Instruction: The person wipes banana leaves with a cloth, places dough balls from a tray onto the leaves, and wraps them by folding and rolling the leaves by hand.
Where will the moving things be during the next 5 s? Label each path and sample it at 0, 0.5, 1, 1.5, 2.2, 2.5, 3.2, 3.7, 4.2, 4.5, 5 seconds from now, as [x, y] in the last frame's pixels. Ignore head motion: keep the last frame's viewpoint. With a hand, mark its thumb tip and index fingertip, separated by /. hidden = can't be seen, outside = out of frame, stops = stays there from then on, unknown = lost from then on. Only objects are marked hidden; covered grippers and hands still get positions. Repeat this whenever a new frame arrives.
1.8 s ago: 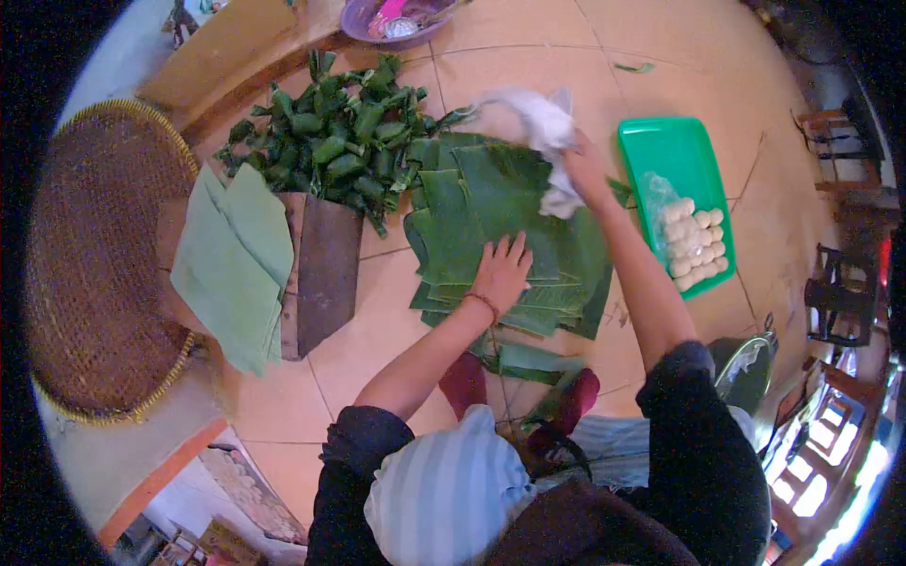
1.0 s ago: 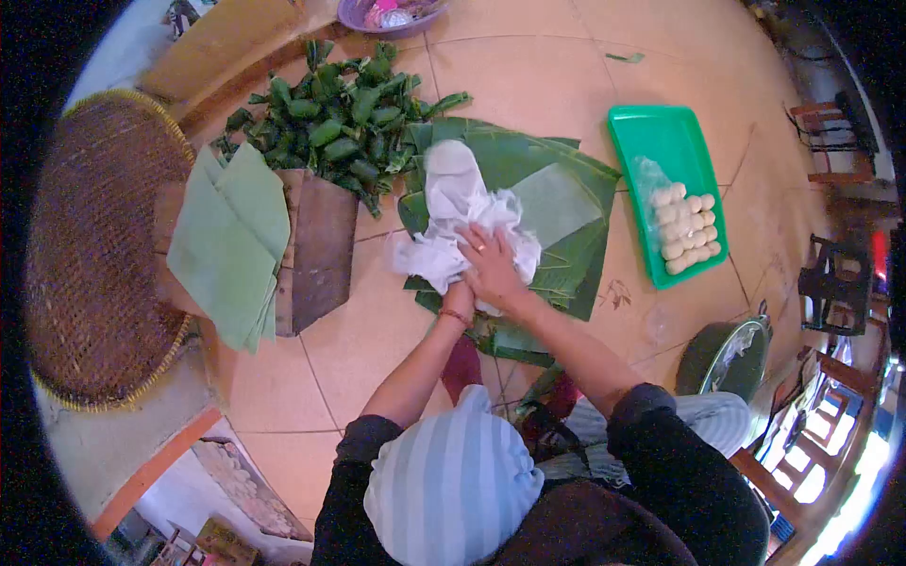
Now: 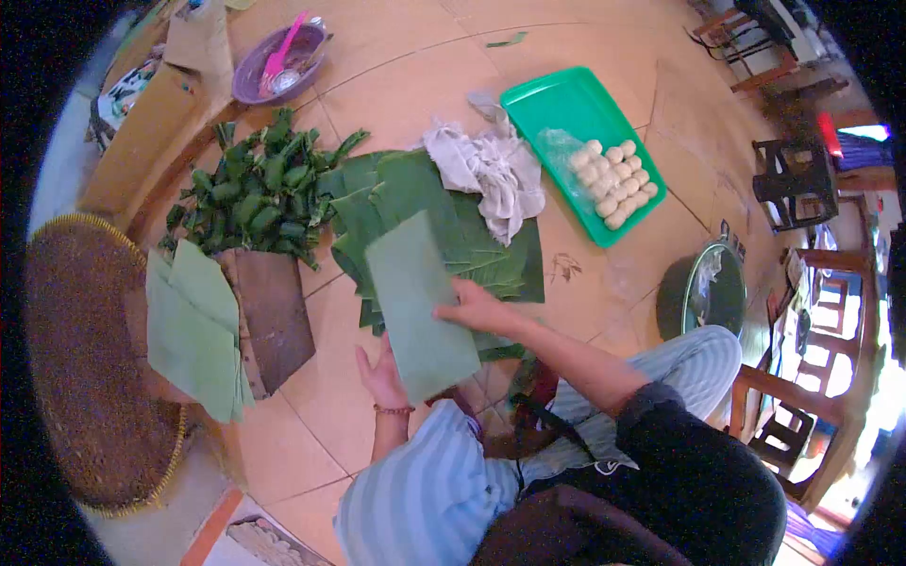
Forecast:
narrow banana leaf piece: [420, 304] [416, 309] [403, 319] [410, 312] [419, 302] [421, 273] [404, 292] [266, 389] [209, 371] [210, 379] [212, 379]
wide banana leaf piece: [191, 337] [191, 337] [191, 337] [191, 337] [191, 337] [191, 337] [191, 337] [191, 337] [178, 344] [120, 389] hidden
clear plastic bag: [561, 151] [563, 155] [628, 201] [628, 201] [614, 209] [502, 214] [587, 193] hidden hidden hidden hidden
pale dough ball: [616, 219] [616, 219] [616, 219] [607, 206] [605, 209] [482, 228] [370, 303] [261, 359] [174, 408] hidden hidden
left hand: [361, 348]/[395, 322] [369, 314]/[408, 297] [347, 331]/[385, 307] unknown
right hand: [437, 313]/[435, 295] [590, 167]/[588, 157] [608, 224]/[616, 211] [606, 213]/[615, 205] [617, 210]/[614, 210] [496, 239]/[492, 218] [586, 171]/[587, 147] [189, 254]/[193, 237] [146, 267]/[147, 253] [89, 314]/[87, 303] unknown

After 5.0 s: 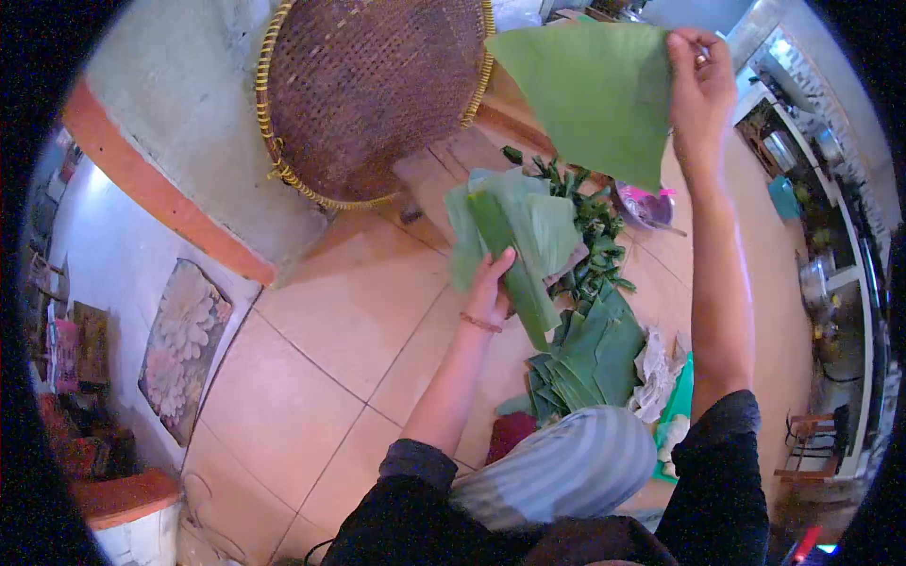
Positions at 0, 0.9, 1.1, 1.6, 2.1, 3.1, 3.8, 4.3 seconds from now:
narrow banana leaf piece: [511, 262] [484, 305] [541, 284] [782, 364] [747, 416] hidden hidden hidden
wide banana leaf piece: [595, 96] [548, 247] [654, 253] [856, 404] [798, 447] [658, 446] [659, 467] [664, 471]
left hand: [510, 254]/[515, 249] [484, 284]/[486, 280] [550, 268]/[549, 253] [800, 357]/[798, 332] [757, 414]/[759, 411] unknown
right hand: [673, 41]/[675, 37] [580, 261]/[588, 247] [675, 258]/[686, 239] [846, 432]/[862, 414] [777, 491]/[799, 470] [680, 483]/[684, 484] [690, 488]/[679, 485] [672, 478]/[675, 477]

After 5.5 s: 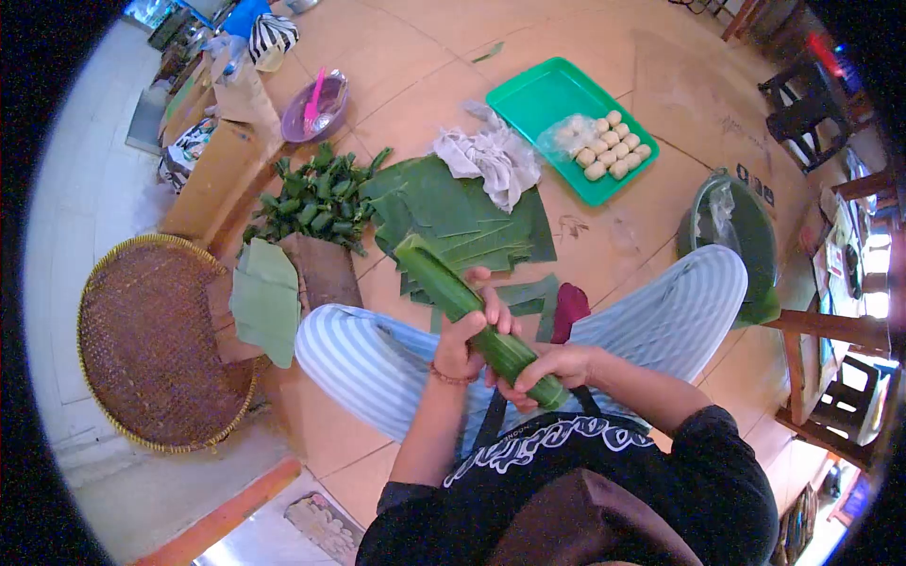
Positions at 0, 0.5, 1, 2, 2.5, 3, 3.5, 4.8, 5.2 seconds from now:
wide banana leaf piece: [478, 320] [436, 309] [451, 288] [535, 316] [542, 340] [553, 342] [551, 342] [523, 316] [509, 303]
left hand: [485, 305]/[484, 274] [477, 302]/[449, 274] [488, 296]/[464, 265] [530, 293]/[530, 288] [533, 315]/[530, 298] [539, 320]/[538, 305] [531, 309]/[531, 295] [499, 281]/[497, 284] [487, 276]/[495, 280]
right hand: [518, 389]/[500, 389] [495, 359]/[495, 326] [493, 363]/[493, 336] [543, 292]/[542, 288] [555, 309]/[551, 304] [559, 292]/[551, 296] [557, 309]/[561, 294] [562, 235]/[563, 233] [559, 234]/[561, 233]

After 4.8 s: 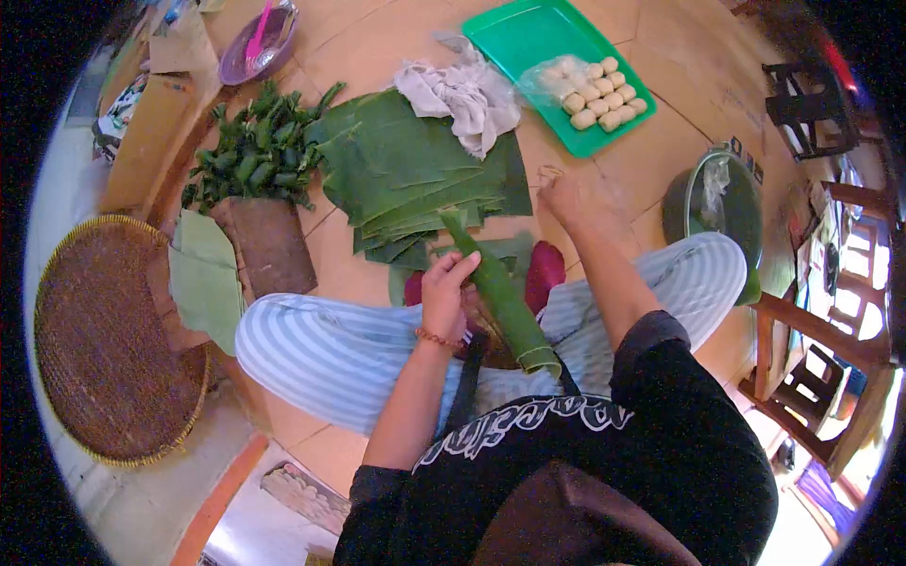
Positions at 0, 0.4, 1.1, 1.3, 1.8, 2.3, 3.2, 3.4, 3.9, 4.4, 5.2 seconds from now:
wide banana leaf piece: [503, 300] [485, 281] [509, 324] [512, 328] [511, 334] [512, 332] [515, 333] [514, 333] [514, 332] [487, 254] [540, 335]
left hand: [475, 256]/[472, 259] [460, 248]/[469, 252] [495, 275]/[491, 264] [498, 279]/[494, 269] [502, 290]/[502, 272] [504, 288]/[501, 273] [503, 277]/[500, 284] [500, 278]/[501, 289] [500, 274]/[507, 278] [460, 262]/[450, 232] [510, 335]/[516, 289]
right hand: [544, 190]/[545, 188] [538, 188]/[539, 186] [525, 271]/[532, 268] [520, 277]/[529, 274] [521, 277]/[525, 268] [518, 282]/[520, 276] [528, 294]/[528, 287] [521, 291]/[520, 283] [518, 292]/[518, 287] [522, 285]/[515, 254] [555, 327]/[546, 294]

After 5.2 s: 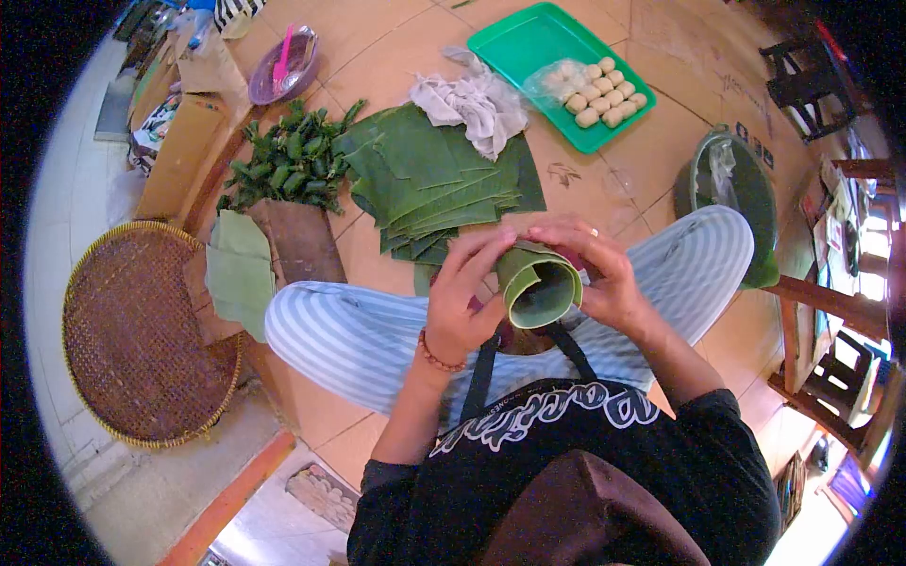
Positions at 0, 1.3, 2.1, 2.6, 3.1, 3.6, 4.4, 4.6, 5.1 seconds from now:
wide banana leaf piece: [535, 280] [543, 371] [538, 339] [546, 386] [540, 376] [537, 377] [542, 376] [541, 375] [497, 267]
left hand: [508, 282]/[508, 236] [534, 360]/[523, 332] [522, 331]/[524, 310] [537, 379]/[535, 364] [526, 369]/[524, 355] [528, 364]/[524, 339] [533, 354]/[541, 348] [536, 370]/[539, 360] [483, 249]/[479, 246]
right hand: [551, 276]/[535, 239] [556, 353]/[555, 344] [537, 309]/[540, 310] [561, 362]/[560, 358] [544, 338]/[541, 333] [547, 360]/[538, 337] [550, 363]/[553, 346] [542, 351]/[544, 314] [533, 240]/[499, 258]

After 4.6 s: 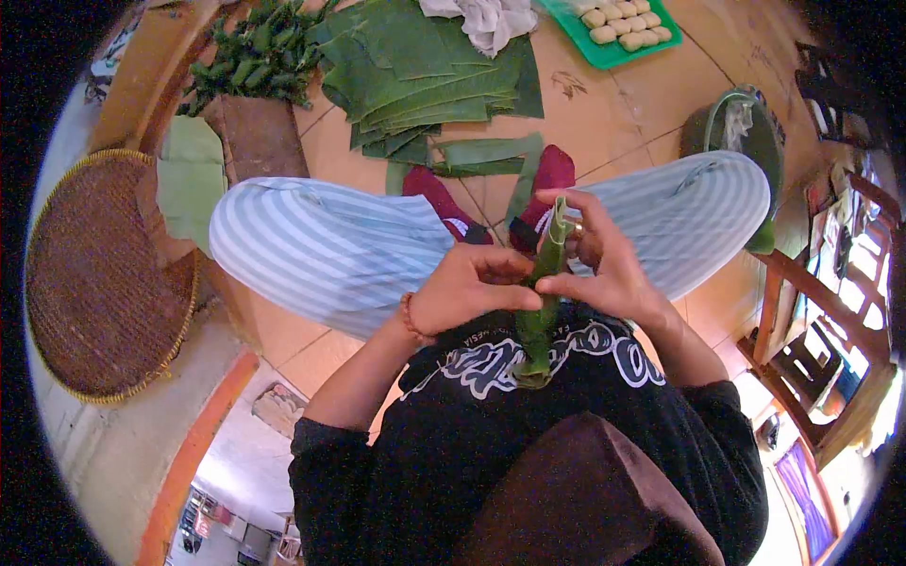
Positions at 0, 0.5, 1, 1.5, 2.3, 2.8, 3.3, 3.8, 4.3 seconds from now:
wide banana leaf piece: [538, 304] [499, 167] [528, 165] [491, 159] [497, 146] [484, 123] [463, 124] [465, 125] [472, 130]
left hand: [534, 298]/[537, 285] [483, 142]/[479, 138] [502, 135]/[502, 121] [463, 132]/[472, 118] [465, 124]/[468, 112] [456, 113]/[460, 101] [451, 99]/[444, 107] [450, 101]/[447, 99] [459, 105]/[451, 101]
right hand: [541, 276]/[548, 231] [551, 140]/[502, 156] [580, 179]/[518, 158] [532, 149]/[488, 133] [521, 105]/[474, 107] [514, 107]/[473, 117] [571, 80]/[574, 82] [568, 89]/[570, 87] [506, 86]/[504, 80]

